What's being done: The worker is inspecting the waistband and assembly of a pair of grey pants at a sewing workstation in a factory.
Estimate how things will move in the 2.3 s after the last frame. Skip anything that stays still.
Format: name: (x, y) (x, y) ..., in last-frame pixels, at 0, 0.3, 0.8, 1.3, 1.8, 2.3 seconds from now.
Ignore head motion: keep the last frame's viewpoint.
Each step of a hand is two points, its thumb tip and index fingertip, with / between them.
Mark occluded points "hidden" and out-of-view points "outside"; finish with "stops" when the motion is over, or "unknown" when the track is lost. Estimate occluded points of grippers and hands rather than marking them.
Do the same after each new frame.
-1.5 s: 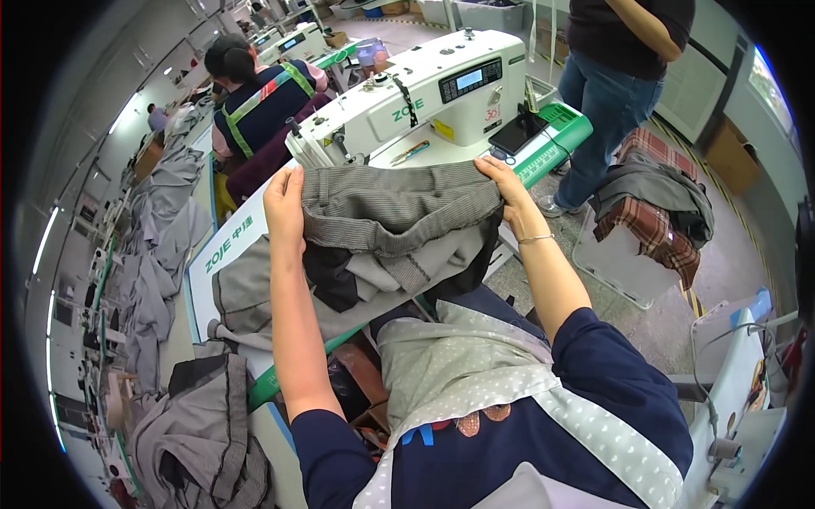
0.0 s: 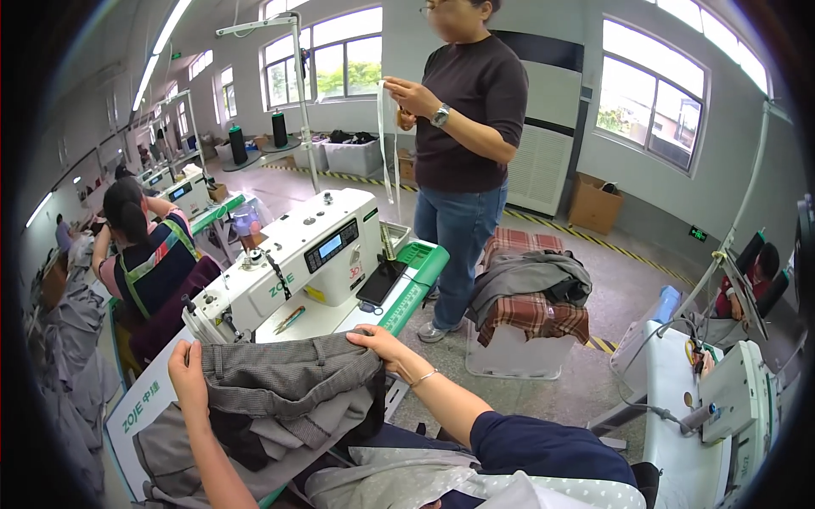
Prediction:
grey pants: (280, 394) (284, 396) (285, 395) (279, 404) (264, 430) (186, 461)
left hand: (193, 342)/(189, 363) (209, 348)/(199, 361) (195, 357)/(192, 363) (184, 372)/(182, 377) (172, 395)/(171, 391) (107, 277)/(99, 279)
right hand: (348, 337)/(346, 338) (350, 334)/(347, 337) (355, 337)/(356, 339) (354, 332)/(355, 334) (335, 352)/(344, 359) (224, 449)/(219, 430)

